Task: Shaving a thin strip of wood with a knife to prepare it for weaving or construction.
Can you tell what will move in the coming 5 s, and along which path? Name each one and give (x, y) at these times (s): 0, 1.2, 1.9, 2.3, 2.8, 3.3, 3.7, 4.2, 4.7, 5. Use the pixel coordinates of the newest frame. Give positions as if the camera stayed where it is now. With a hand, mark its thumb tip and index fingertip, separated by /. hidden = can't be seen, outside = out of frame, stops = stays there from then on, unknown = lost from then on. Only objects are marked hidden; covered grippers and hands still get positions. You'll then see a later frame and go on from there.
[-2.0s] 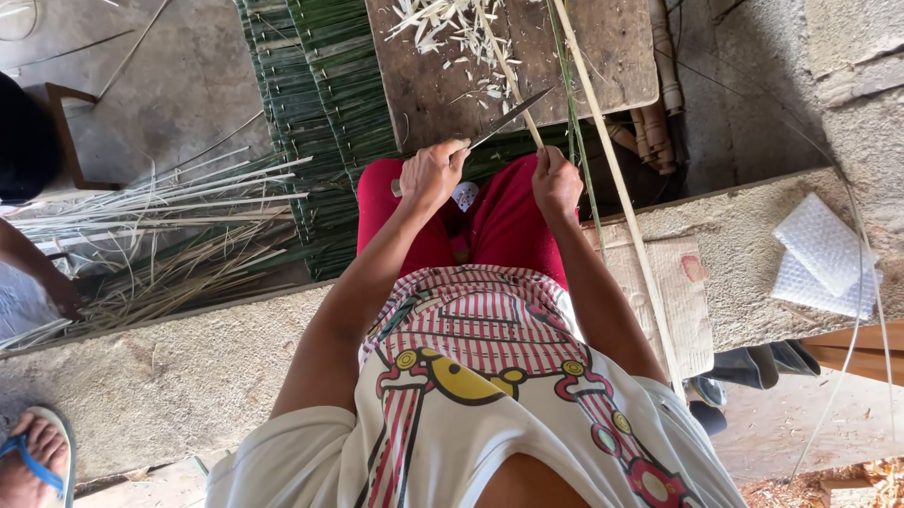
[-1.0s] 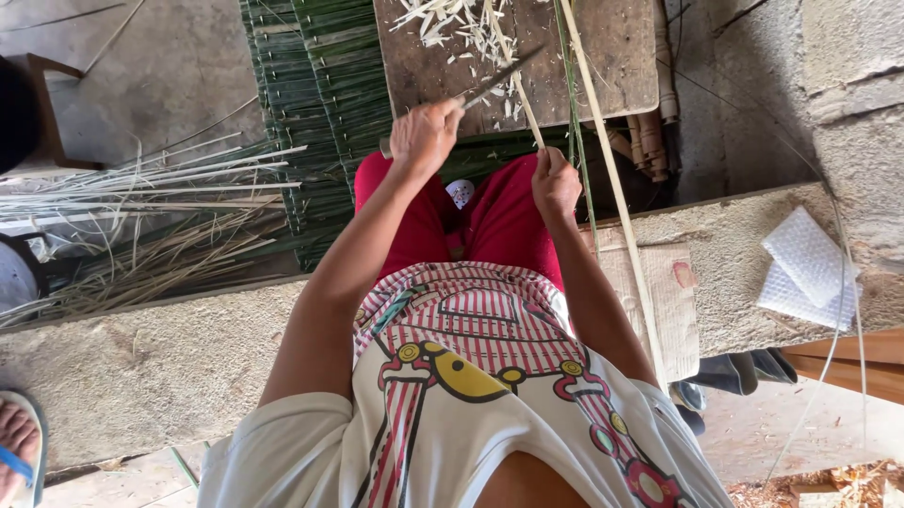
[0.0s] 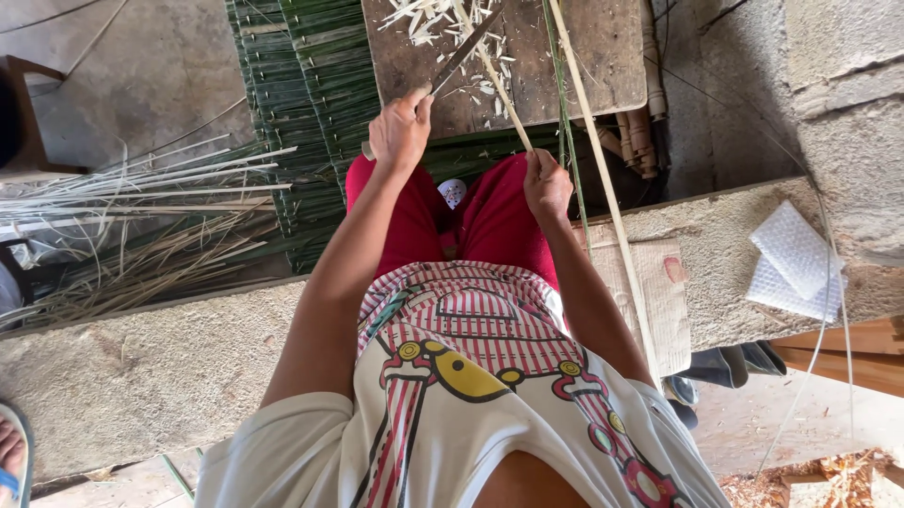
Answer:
knife with wooden handle: (436, 85) (467, 126) (464, 137) (448, 123) (458, 129) (445, 109) (459, 125) (447, 111) (459, 125) (434, 88)
left hand: (431, 97)/(429, 88) (456, 139)/(459, 132) (451, 147)/(457, 141) (441, 131)/(447, 124) (448, 137)/(452, 133) (436, 122)/(441, 117) (447, 133)/(453, 129) (440, 122)/(443, 119) (447, 134)/(452, 129) (428, 100)/(428, 90)

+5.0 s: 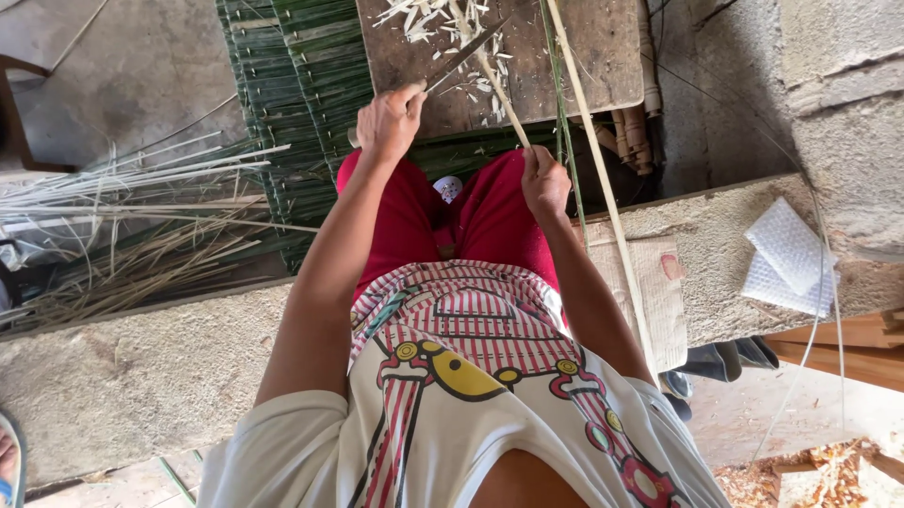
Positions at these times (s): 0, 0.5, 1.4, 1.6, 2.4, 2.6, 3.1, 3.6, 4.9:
knife with wooden handle: (431, 82) (464, 119) (433, 61) (457, 87) (423, 129) (426, 133) (434, 126) (451, 138) (452, 139)
thin pale wood strip: (490, 73) (490, 70) (497, 70) (496, 70) (487, 62) (488, 58) (483, 53) stops
left hand: (425, 94)/(425, 83) (450, 132)/(456, 124) (425, 71)/(425, 61) (449, 99)/(449, 89) (412, 138)/(417, 133) (416, 147)/(421, 138) (425, 142)/(430, 128) (441, 152)/(447, 141) (442, 152)/(447, 140)

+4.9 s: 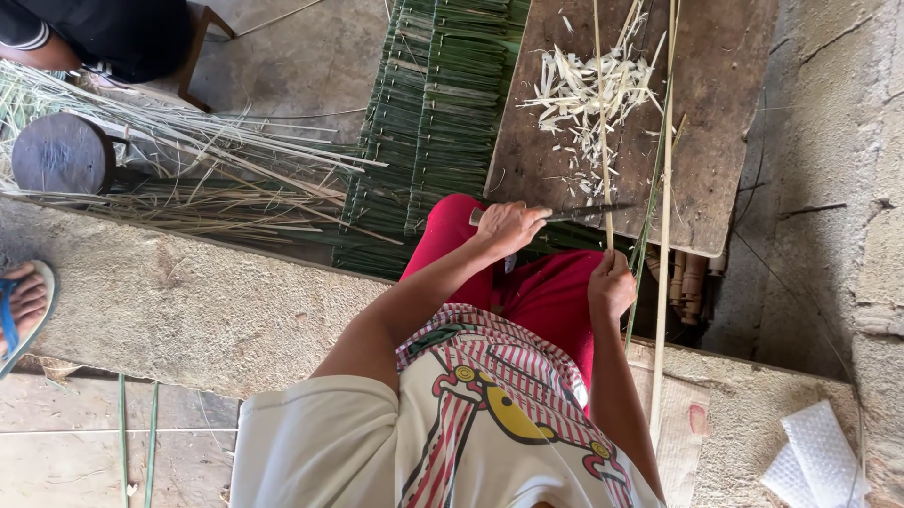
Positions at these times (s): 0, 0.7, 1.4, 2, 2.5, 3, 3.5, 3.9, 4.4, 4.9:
knife with wooden handle: (554, 214) (545, 188) (547, 181) (565, 223) (551, 210) (558, 188) (554, 203) (549, 177) (577, 212) (596, 225)
left hand: (541, 221)/(548, 213) (532, 199)/(536, 192) (536, 193)/(544, 186) (552, 233)/(557, 223) (544, 216)/(547, 211) (549, 197)/(554, 192) (544, 212)/(547, 208) (544, 188)/(545, 188) (566, 223)/(567, 221) (580, 230)/(583, 229)

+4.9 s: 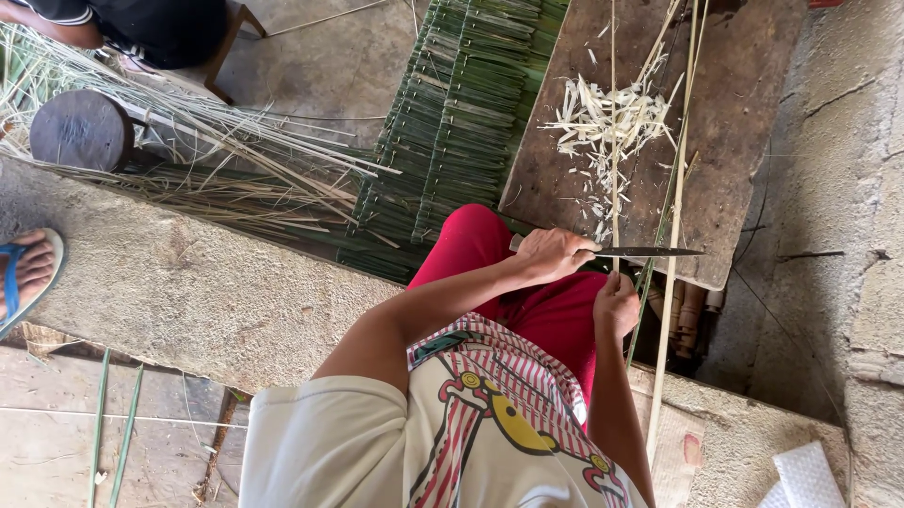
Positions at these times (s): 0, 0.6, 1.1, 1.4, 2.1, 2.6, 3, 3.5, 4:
knife with wooden handle: (606, 251) (571, 236) (575, 239) (568, 234) (565, 199) (562, 201) (569, 228) (566, 212) (569, 220)
left hand: (591, 254)/(594, 254) (561, 241)/(561, 242) (563, 244)/(563, 246) (558, 237)/(560, 236) (557, 206)/(557, 208) (552, 210)/(547, 214) (560, 235)/(559, 235) (560, 221)/(561, 220) (558, 224)/(559, 223)

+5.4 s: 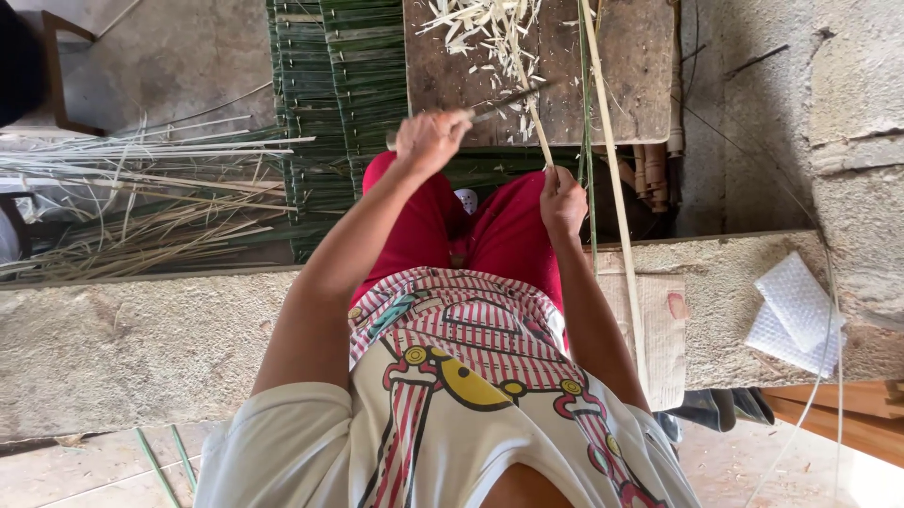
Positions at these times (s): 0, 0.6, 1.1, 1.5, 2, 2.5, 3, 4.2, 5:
knife with wooden handle: (473, 113) (485, 111) (466, 91) (459, 92) (497, 156) (497, 151) (506, 143) (450, 149) (455, 108)
thin pale wood strip: (527, 87) (525, 89) (526, 85) (527, 89) (530, 94) (531, 95) (545, 97) stops
left hand: (468, 128)/(472, 127) (472, 128)/(478, 125) (463, 101)/(466, 93) (451, 108)/(456, 100) (483, 164)/(489, 164) (484, 162)/(488, 160) (493, 154)/(496, 149) (444, 154)/(446, 152) (450, 110)/(452, 111)

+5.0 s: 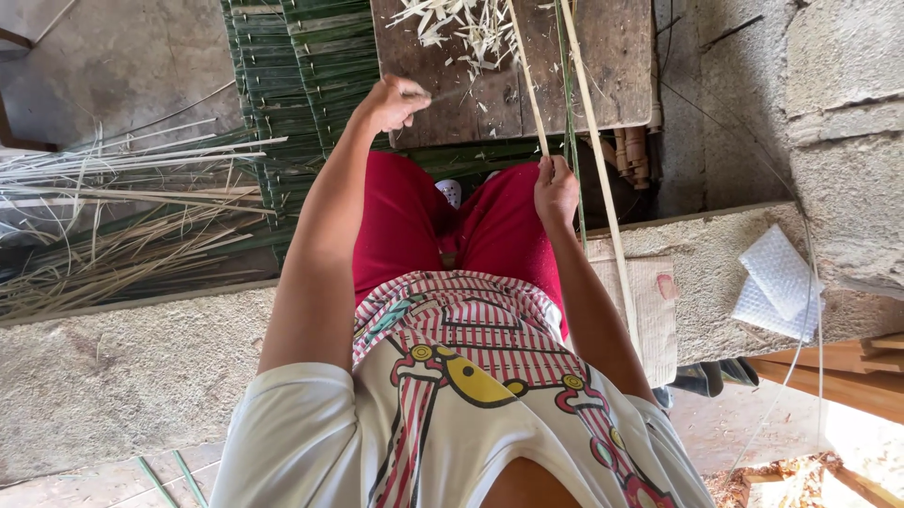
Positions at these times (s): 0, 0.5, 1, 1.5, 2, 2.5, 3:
knife with wooden handle: (431, 99) (410, 100) (393, 86) (397, 96) (441, 104) (402, 73) (452, 93)
left hand: (426, 102)/(428, 102) (401, 105)/(404, 104) (386, 92)/(389, 91) (386, 102)/(392, 103) (430, 110)/(433, 105) (395, 86)/(395, 78) (445, 99)/(447, 93)

